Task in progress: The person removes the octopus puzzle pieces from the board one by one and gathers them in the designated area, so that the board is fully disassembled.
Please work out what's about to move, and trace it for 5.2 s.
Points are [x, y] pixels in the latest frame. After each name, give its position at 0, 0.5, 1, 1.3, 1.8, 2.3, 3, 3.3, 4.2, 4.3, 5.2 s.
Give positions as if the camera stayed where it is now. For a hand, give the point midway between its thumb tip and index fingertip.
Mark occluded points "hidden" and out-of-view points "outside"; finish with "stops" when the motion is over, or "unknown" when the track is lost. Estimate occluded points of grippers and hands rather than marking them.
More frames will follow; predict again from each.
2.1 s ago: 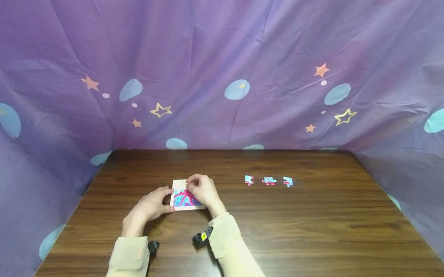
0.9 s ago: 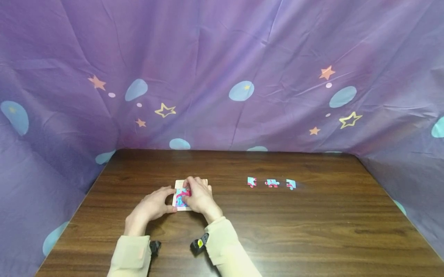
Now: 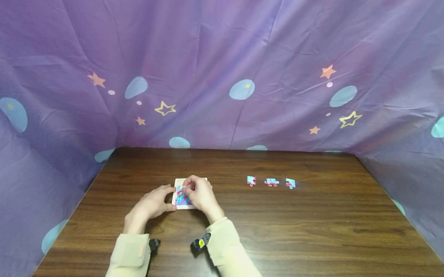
blue puzzle edge piece with pink stripe: [182, 190] [208, 173] [239, 171] [253, 177] [264, 188] [262, 195] [250, 192] stops
right hand: [192, 186] [218, 170] [249, 167] [265, 173] [271, 185] [269, 191] [259, 188] [260, 189] [263, 183] stops

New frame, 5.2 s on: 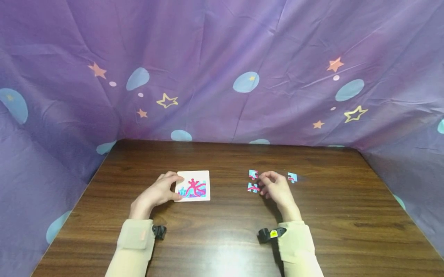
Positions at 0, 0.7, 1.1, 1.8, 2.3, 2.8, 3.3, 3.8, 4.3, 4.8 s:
right hand: [266, 176] [265, 169] [253, 170] [228, 183] [207, 183] [199, 181] stops

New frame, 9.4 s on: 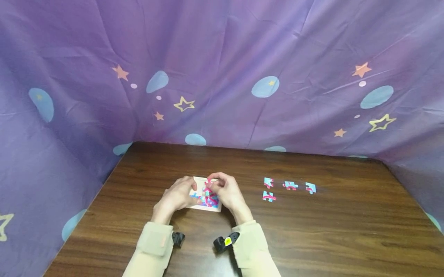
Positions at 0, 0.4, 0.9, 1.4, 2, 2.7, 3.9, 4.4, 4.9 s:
mostly pink puzzle piece: [210, 185] [214, 182] [233, 183] [270, 187] [291, 200] stops
right hand: [214, 182] [220, 179] [238, 177] [274, 181] [295, 193] [299, 194] [231, 188] [223, 193] [224, 193]

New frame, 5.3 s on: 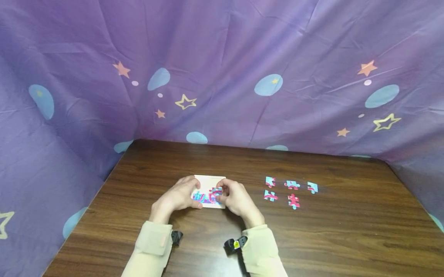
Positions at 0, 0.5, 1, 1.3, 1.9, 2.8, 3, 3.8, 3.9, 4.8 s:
blue and pink puzzle edge piece: [216, 192] [217, 191] [221, 184] [230, 181] [263, 177] [303, 184] [313, 188] [321, 201] [319, 204] [313, 205]
right hand: [224, 193] [225, 191] [230, 183] [238, 180] [272, 176] [310, 181] [321, 183] [325, 196] [324, 198] [325, 192]

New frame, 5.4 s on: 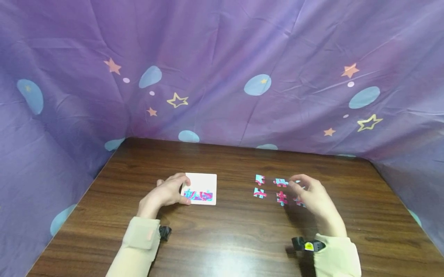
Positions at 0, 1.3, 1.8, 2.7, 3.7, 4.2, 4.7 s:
right hand: [293, 180] [210, 179] [198, 189] [196, 192] stops

